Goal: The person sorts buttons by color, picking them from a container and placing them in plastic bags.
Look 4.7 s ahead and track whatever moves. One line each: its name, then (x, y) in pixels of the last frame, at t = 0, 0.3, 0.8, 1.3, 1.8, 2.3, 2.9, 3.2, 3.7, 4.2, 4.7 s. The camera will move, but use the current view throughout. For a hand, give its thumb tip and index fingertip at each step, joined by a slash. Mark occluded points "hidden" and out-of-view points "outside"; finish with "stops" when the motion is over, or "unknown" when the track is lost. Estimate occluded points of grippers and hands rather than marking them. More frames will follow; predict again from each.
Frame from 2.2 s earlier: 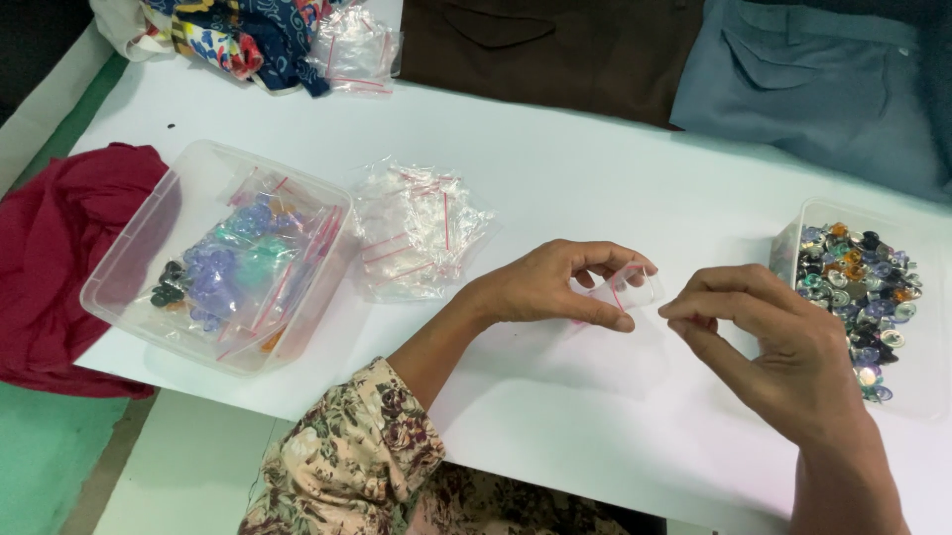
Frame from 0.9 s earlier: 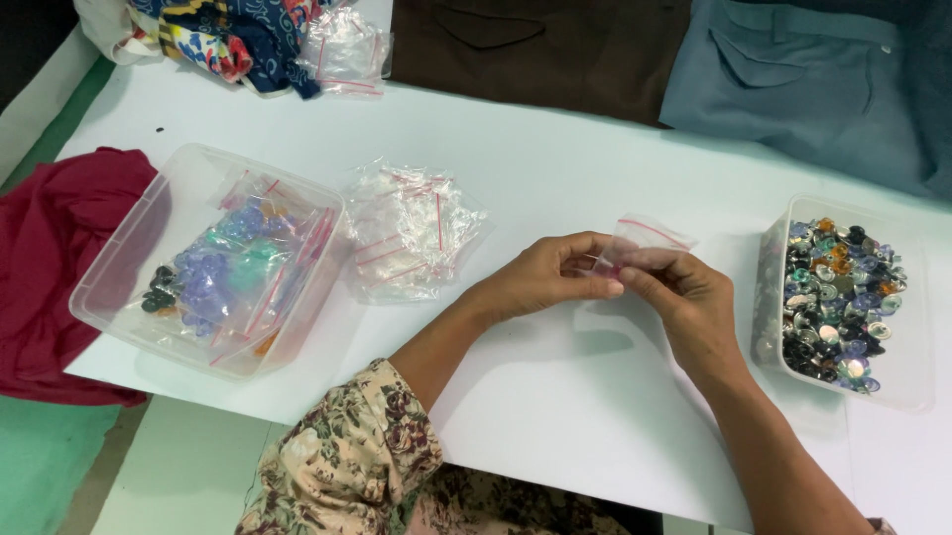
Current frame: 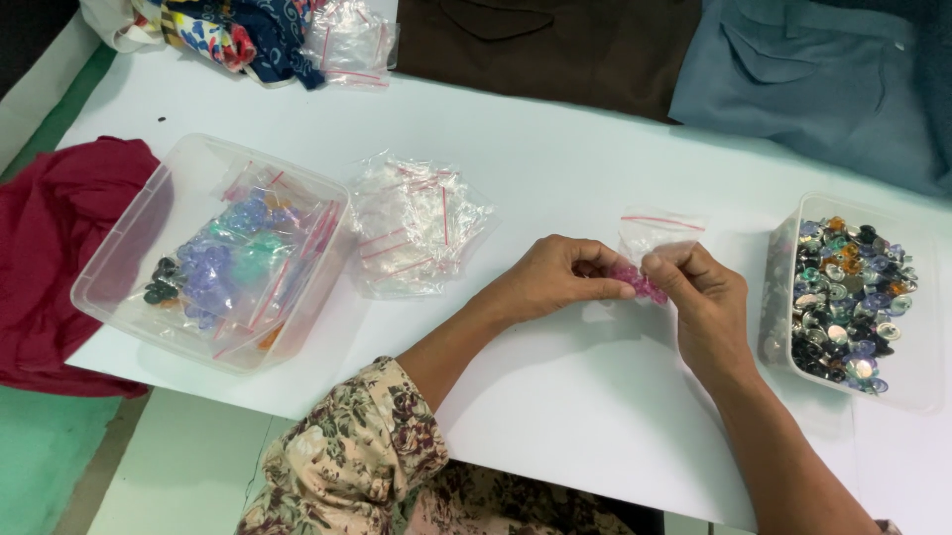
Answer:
zip bag of pink buttons: (652, 259) (650, 264) (655, 258) (651, 257) (655, 257) (648, 259) (654, 265) (645, 255) (640, 259) (643, 268) (640, 287)
left hand: (633, 298)/(631, 277) (628, 301)/(614, 284) (631, 272)/(618, 269) (632, 278)/(625, 263) (636, 284)/(627, 272) (638, 284)/(626, 277) (641, 287)/(628, 285) (633, 276)/(622, 274) (628, 254)/(621, 256) (633, 276)/(624, 271) (638, 277)/(636, 266)
right hand: (648, 260)/(644, 272) (618, 273)/(624, 273) (651, 254)/(640, 250) (633, 266)/(631, 273) (637, 263)/(638, 273) (632, 270)/(636, 265) (662, 260)/(661, 263) (628, 270)/(631, 269) (638, 272)/(641, 272) (676, 259)/(674, 251) (650, 277)/(648, 272)

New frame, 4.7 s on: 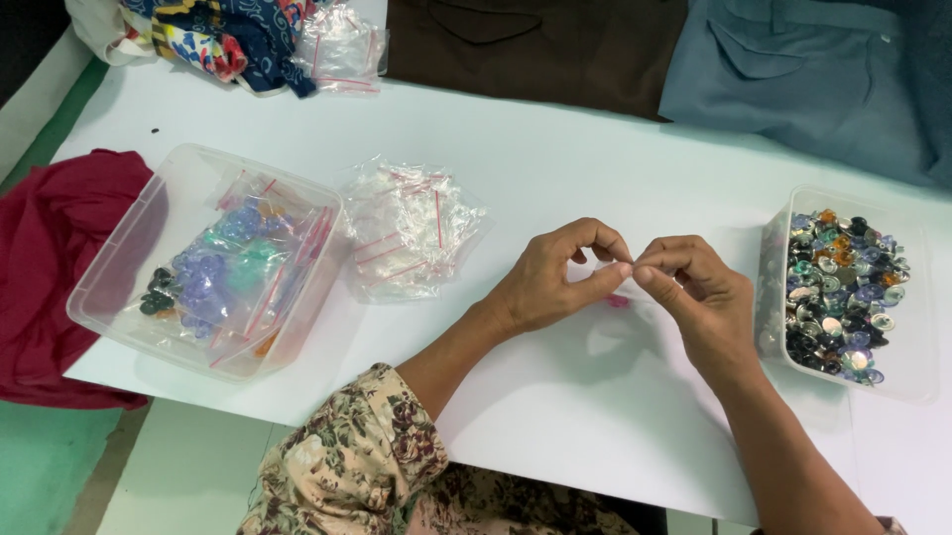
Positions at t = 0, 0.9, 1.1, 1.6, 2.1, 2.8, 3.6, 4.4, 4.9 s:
zip bag of pink buttons: (628, 282) (525, 276) (359, 268) (136, 226) (152, 243) stops
left hand: (625, 273)/(623, 262) (535, 255)/(530, 258) (354, 233)/(357, 232) (192, 271)/(189, 259) (203, 272)/(197, 251) (734, 320)/(748, 292) (788, 336)/(807, 299) (776, 309)/(774, 303) (795, 314)/(799, 303)
right hand: (638, 273)/(636, 268) (592, 243)/(586, 242) (431, 207)/(431, 218) (212, 239)/(195, 235) (249, 255)/(231, 239) (849, 304)/(836, 259) (866, 343)/(836, 293) (814, 336)/(805, 318) (805, 338)/(800, 321)

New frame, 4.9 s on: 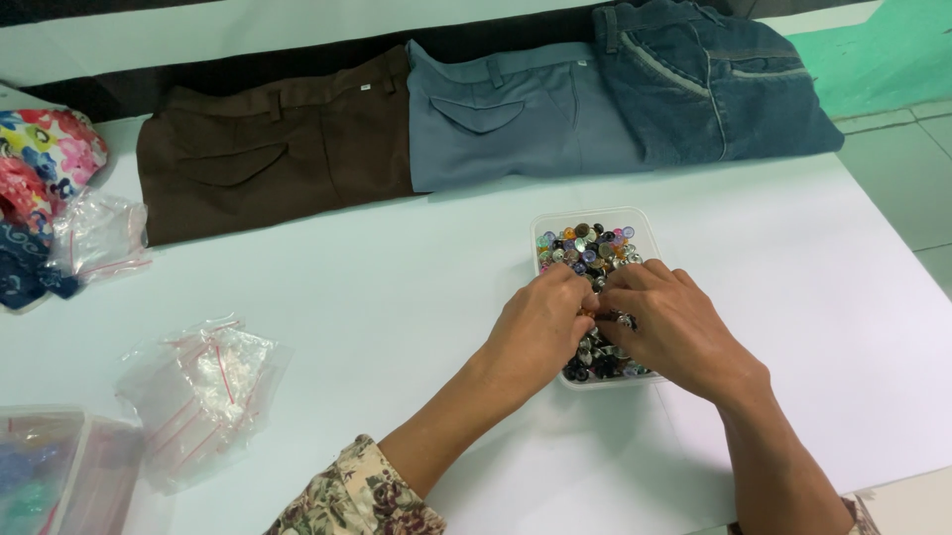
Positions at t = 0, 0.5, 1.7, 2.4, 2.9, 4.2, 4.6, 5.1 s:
orange button: hidden (489, 316) (439, 350) stops
orange button: hidden (540, 317) (455, 338) stops
orange button: hidden hidden hidden hidden (491, 295) (449, 379) stops
orange button: hidden hidden hidden hidden (527, 290) (460, 363) stops
left hand: (582, 320)/(584, 308) (483, 328)/(483, 310) (545, 284)/(564, 291) (561, 236)/(562, 232) (480, 308)/(476, 292) (580, 354)/(575, 353) (606, 256)/(611, 251) (612, 249)/(617, 244)
right hand: (607, 333)/(602, 319) (549, 331)/(540, 311) (603, 295)/(599, 293) (611, 267)/(608, 259) (531, 300)/(525, 285) (654, 346)/(649, 340) (663, 346)/(655, 327) (655, 330)/(649, 325)

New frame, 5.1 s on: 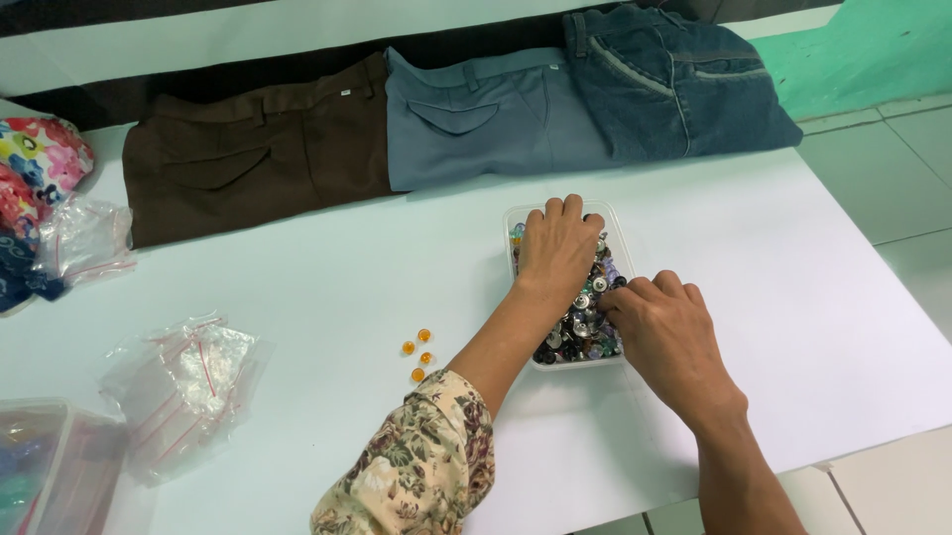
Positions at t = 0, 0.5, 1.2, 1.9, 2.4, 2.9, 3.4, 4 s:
orange button: hidden (560, 273) (421, 396) hidden hidden hidden hidden hidden
left hand: (577, 241)/(581, 236) (557, 282)/(549, 271) (409, 405)/(405, 398) (489, 383)/(487, 370) (550, 289)/(558, 297) (530, 303)/(545, 315) (547, 309)/(547, 303) (470, 401)/(461, 390)
right hand: (615, 315)/(609, 311) (613, 305)/(607, 296) (433, 394)/(427, 394) (540, 348)/(514, 345) (630, 279)/(573, 270) (610, 333)/(595, 336) (590, 315)/(591, 308) (495, 390)/(487, 378)

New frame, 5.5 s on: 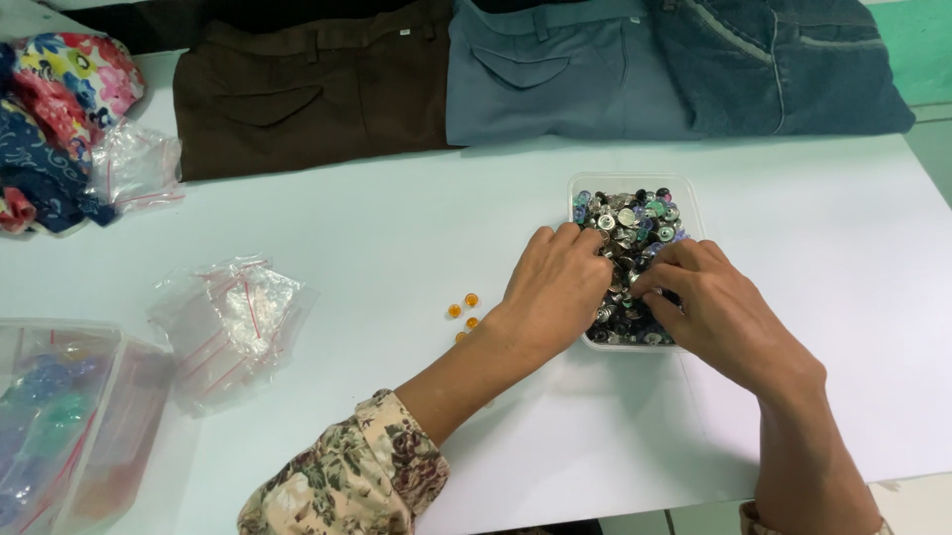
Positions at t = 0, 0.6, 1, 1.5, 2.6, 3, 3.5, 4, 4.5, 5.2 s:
orange button: hidden hidden hidden hidden hidden hidden (631, 249) (485, 282) (481, 285) (479, 299)
left hand: (580, 282)/(585, 296) (588, 299)/(592, 299) (599, 288)/(589, 285) (609, 276)/(595, 276) (592, 280)/(592, 271) (593, 281)/(592, 271) (595, 274)/(592, 259) (455, 291)/(454, 281) (454, 293)/(458, 285) (189, 443)/(194, 411)
right hand: (652, 300)/(635, 296) (666, 271)/(640, 251) (674, 267)/(626, 246) (720, 257)/(670, 250) (657, 209)/(656, 203) (629, 217)/(632, 211) (637, 267)/(641, 249) (487, 297)/(482, 282) (477, 295)/(475, 283) (226, 405)/(211, 383)

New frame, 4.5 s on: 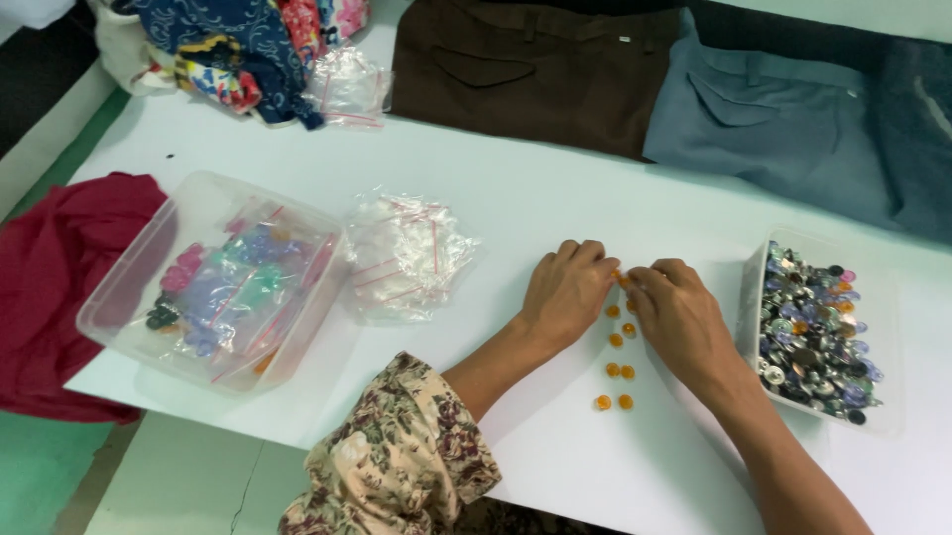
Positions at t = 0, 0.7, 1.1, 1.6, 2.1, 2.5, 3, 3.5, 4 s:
clear zip bag with red strip: hidden (361, 309) (361, 320) (530, 295) (635, 214) (645, 251) (637, 254) (608, 269) (576, 235)
left hand: (608, 278)/(611, 273) (361, 329)/(366, 304) (347, 340)/(355, 314) (522, 280)/(531, 270) (634, 214)/(628, 214) (636, 264)/(638, 253) (630, 264)/(626, 252) (627, 306)/(635, 254) (593, 271)/(598, 213)
right hand: (635, 287)/(633, 276) (390, 309)/(382, 285) (386, 313)/(389, 312) (550, 282)/(529, 292) (689, 241)/(689, 220) (657, 261)/(671, 236) (646, 269)/(665, 252) (621, 292)/(622, 284) (626, 266)/(622, 245)

